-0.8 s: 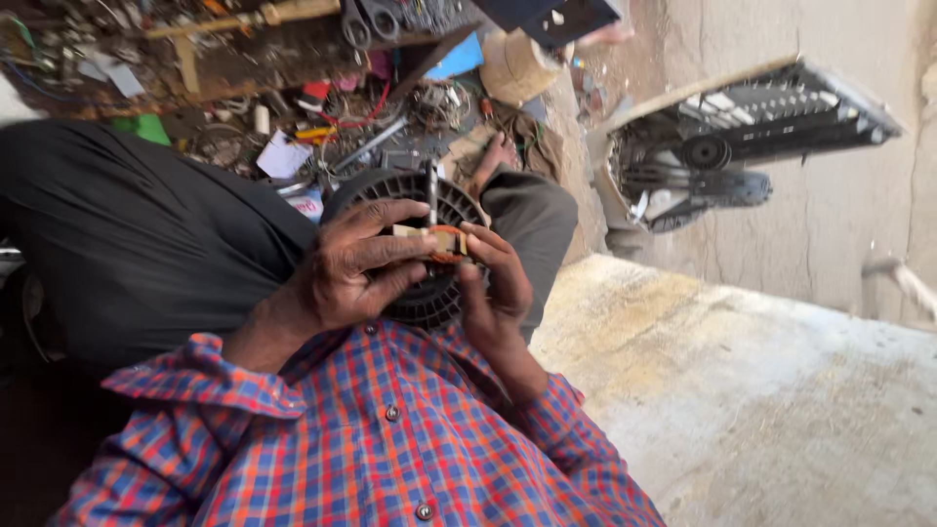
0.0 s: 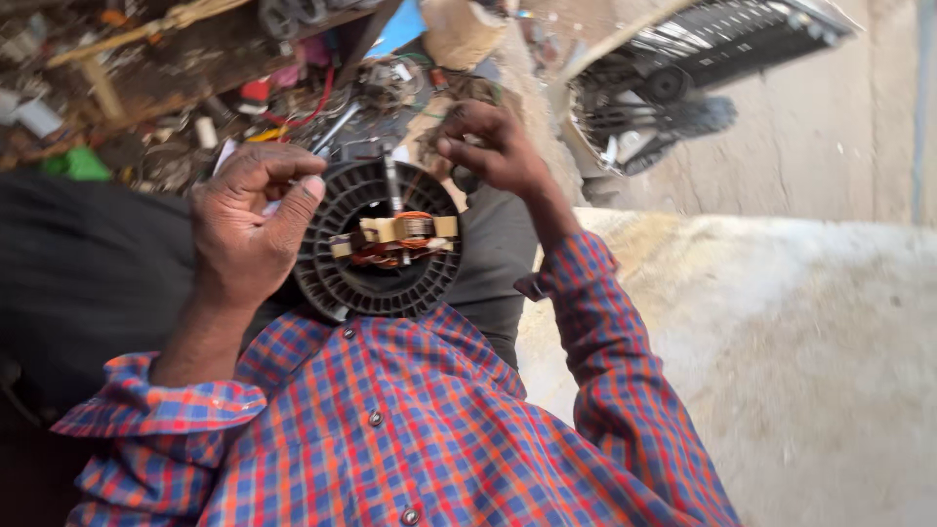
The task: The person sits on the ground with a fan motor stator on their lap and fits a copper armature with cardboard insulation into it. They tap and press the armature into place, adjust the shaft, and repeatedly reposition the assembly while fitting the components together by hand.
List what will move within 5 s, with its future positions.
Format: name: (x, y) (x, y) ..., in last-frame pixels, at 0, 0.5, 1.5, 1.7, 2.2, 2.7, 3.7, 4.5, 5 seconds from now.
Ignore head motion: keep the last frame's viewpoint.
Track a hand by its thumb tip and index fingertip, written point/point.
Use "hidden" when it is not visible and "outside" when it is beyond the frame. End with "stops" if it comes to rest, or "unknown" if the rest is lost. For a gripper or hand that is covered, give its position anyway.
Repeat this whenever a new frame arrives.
copper-wound motor armature with steel shaft and cardboard insulation: (398, 236) (394, 239) (401, 234) (397, 228) (402, 236) (402, 236) (393, 244) (385, 257) (401, 238)
left hand: (316, 177)/(316, 164) (415, 284)/(413, 264) (400, 189)/(403, 176) (413, 282)/(418, 272) (380, 197)/(371, 197) (404, 183)/(405, 174) (399, 271)/(405, 251) (382, 281)/(401, 269) (412, 184)/(390, 180)
right hand: (426, 139)/(428, 136) (412, 226)/(410, 211) (439, 331)/(437, 319) (440, 316)/(426, 304) (409, 124)/(416, 121) (429, 357)/(432, 343) (400, 140)/(405, 141) (388, 159)/(388, 163) (424, 84)/(428, 89)

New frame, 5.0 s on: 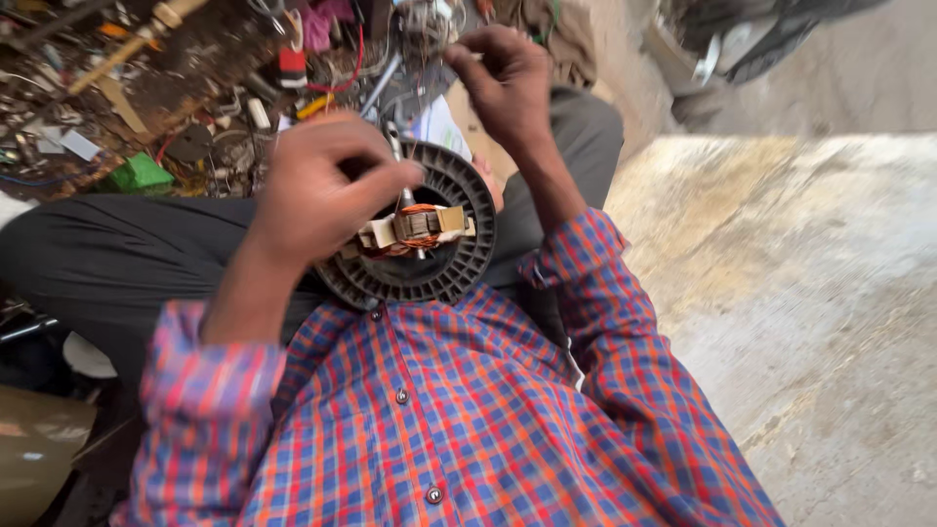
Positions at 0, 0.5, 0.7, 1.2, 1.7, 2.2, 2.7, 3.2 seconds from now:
left hand: (417, 166)/(395, 162) (424, 182)/(421, 166) (389, 186)/(400, 167) (397, 240)/(379, 252) (419, 191)/(420, 175) (420, 264)/(413, 251) (436, 168)/(422, 151) (441, 268)/(442, 255)
right hand: (433, 31)/(440, 36) (483, 309)/(456, 282) (483, 367)/(451, 337) (401, 130)/(399, 117) (484, 257)/(458, 238) (430, 184)/(420, 175) (478, 179)/(473, 169) (474, 303)/(464, 290)

